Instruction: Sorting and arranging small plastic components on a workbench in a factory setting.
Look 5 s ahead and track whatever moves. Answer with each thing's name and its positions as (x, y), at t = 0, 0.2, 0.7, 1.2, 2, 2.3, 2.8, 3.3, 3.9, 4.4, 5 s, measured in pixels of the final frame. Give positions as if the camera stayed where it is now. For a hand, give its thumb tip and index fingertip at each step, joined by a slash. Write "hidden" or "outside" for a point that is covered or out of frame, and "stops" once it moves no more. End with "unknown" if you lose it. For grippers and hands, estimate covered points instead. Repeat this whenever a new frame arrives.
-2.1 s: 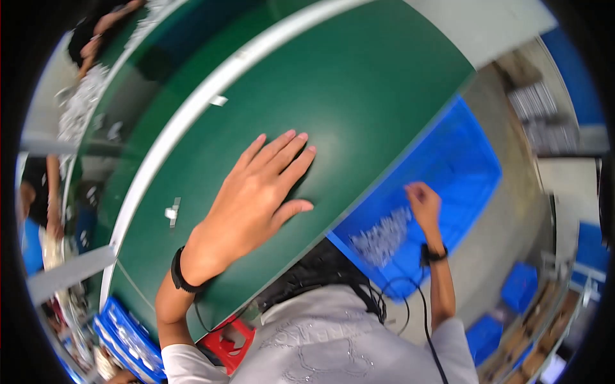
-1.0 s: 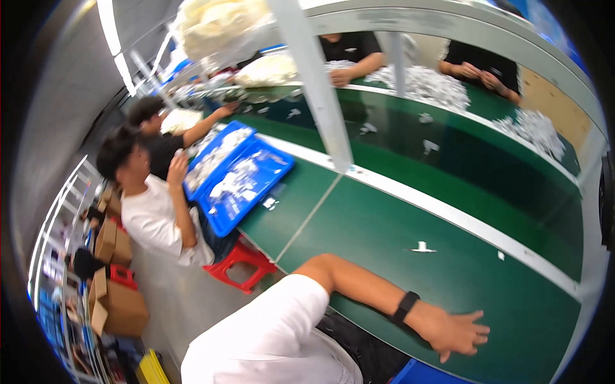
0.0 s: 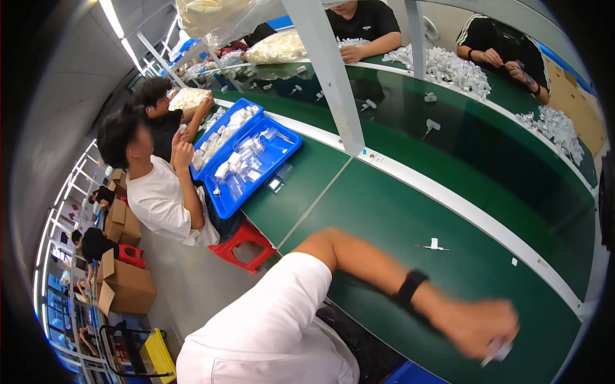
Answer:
small white plastic component: (498, 352) (521, 183) (395, 113) stops
small white plastic component: hidden hidden hidden hidden outside (540, 188) (435, 128) stops
small white plastic component: hidden hidden hidden hidden hidden hidden hidden hidden outside outside (513, 176)
left hand: (494, 347)/(499, 341) (518, 179)/(515, 175) (492, 286)/(512, 268) (426, 358)/(457, 355) outside (538, 194)/(532, 196) (492, 297)/(513, 279) (449, 339)/(474, 333) (450, 350)/(474, 343) outside (520, 182)/(505, 164)
right hand: outside outside outside (384, 377)/(393, 379) outside outside (385, 379)/(389, 376) (371, 376)/(375, 372) outside outside (388, 381)/(394, 380)

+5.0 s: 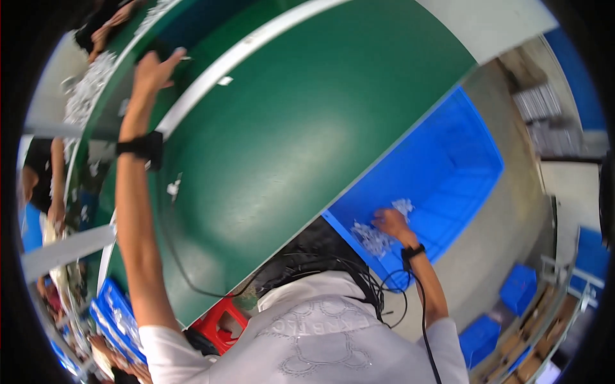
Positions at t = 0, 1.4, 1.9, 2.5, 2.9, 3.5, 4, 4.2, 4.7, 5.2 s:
small white plastic component: (181, 55) (120, 131) stops
small white plastic component: hidden hidden (392, 207) (381, 175) (199, 39) (150, 89) stops
small white plastic component: hidden hidden (394, 196) (404, 143) (440, 151) (374, 175) (207, 30) (158, 67) stops
left hand: (182, 50)/(164, 64) (280, 182)/(278, 150) (289, 185)/(292, 152) (381, 169)/(382, 162) (210, 34)/(216, 42) (376, 203)/(382, 168) (195, 29)/(197, 36) (199, 43)/(187, 49) (248, 119)/(246, 102) (372, 220)/(384, 197)
right hand: (374, 222)/(376, 215) (370, 225)/(370, 224) (398, 199)/(399, 200) (407, 157)/(408, 152) (446, 160)/(441, 161) (381, 188)/(395, 179) (410, 187)/(412, 183) (383, 205)/(386, 204) (363, 225)/(365, 222) (405, 222)/(401, 218)

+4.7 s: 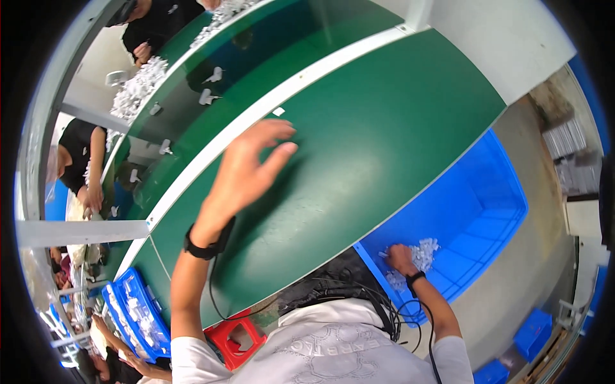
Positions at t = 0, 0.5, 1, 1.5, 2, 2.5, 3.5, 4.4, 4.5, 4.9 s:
small white plastic component: hidden (421, 248) (263, 62) (175, 119) stops
small white plastic component: hidden hidden hidden hidden (416, 240) (410, 248) (222, 76) stops
small white plastic component: hidden hidden hidden hidden hidden hidden hidden (411, 239) (413, 234) (424, 230)
left hand: (291, 147)/(290, 132) (395, 250)/(408, 229) (271, 75)/(272, 78) (254, 107)/(239, 87) (309, 150)/(310, 126) (396, 254)/(398, 250) (337, 200)/(348, 161) (348, 220)/(361, 178) (353, 222)/(365, 182) (419, 244)/(423, 215)
right hand: (388, 257)/(391, 254) (426, 254)/(423, 250) (431, 226)/(433, 221) (410, 256)/(412, 253) (417, 242)/(419, 247) (418, 251)/(409, 251) (424, 241)/(425, 238) (416, 242)/(420, 241) (417, 239)/(421, 240) (427, 240)/(431, 237)

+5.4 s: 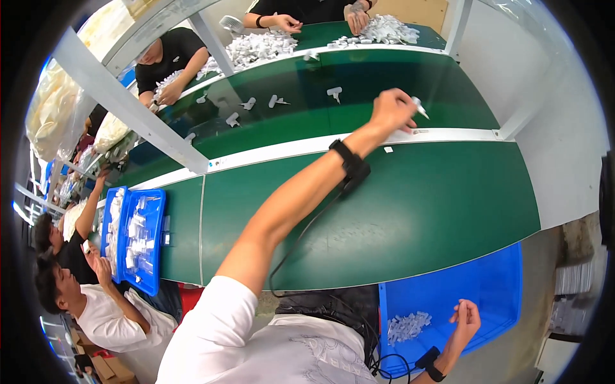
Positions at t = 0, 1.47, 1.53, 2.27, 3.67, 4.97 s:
small white plastic component: (418, 106) (352, 99) stops
small white plastic component: hidden hidden hidden (441, 313) hidden (264, 114)
right hand: (463, 301)/(461, 299) (410, 314)/(414, 313) (413, 312)/(416, 312) (445, 313)/(448, 303) (422, 313)/(423, 309) (438, 308)/(447, 302)

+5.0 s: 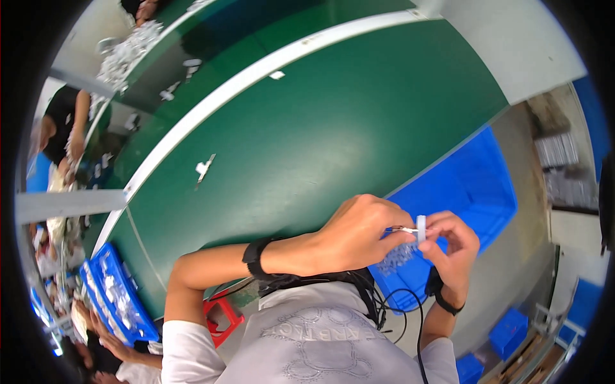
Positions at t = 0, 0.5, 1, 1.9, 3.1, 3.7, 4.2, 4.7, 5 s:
small white plastic component: (420, 229) (202, 48) (138, 126) stops
small white plastic component: hidden hidden hidden (411, 209) (203, 62) stops
small white plastic component: hidden hidden hidden hidden hidden hidden (420, 207) (420, 207) (294, 46)
left hand: (406, 240)/(406, 232) (206, 47)/(200, 60) (241, 72)/(226, 67) (389, 217)/(391, 200) (324, 189)/(343, 141) unknown
right hand: (418, 243)/(427, 231) (422, 202)/(428, 199) (414, 238)/(420, 234) (425, 222)/(434, 215) (423, 227)/(424, 231) (419, 233)/(420, 237) (428, 215)/(427, 216) (429, 222)/(432, 211) (459, 208)/(456, 202)

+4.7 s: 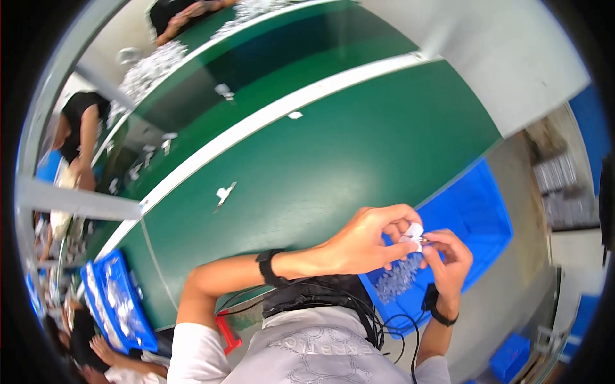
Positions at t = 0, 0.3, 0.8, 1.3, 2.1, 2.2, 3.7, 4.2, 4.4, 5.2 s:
small white plastic component: (414, 235) (310, 92) (238, 79) stops
small white plastic component: hidden hidden hidden hidden hidden hidden (427, 240) (258, 71) (227, 76) (227, 76)
left hand: (412, 246)/(419, 223) (323, 94)/(317, 86) (342, 166)/(332, 144) (347, 235)/(370, 193) unknown
right hand: (423, 249)/(426, 239) (453, 237)/(450, 231) (425, 222)/(427, 220) (419, 257)/(422, 256) (411, 267)/(413, 267) (412, 266)/(413, 265) (433, 244)/(429, 239) (442, 239)/(436, 238) (439, 247)/(434, 245) (394, 273)/(404, 267)

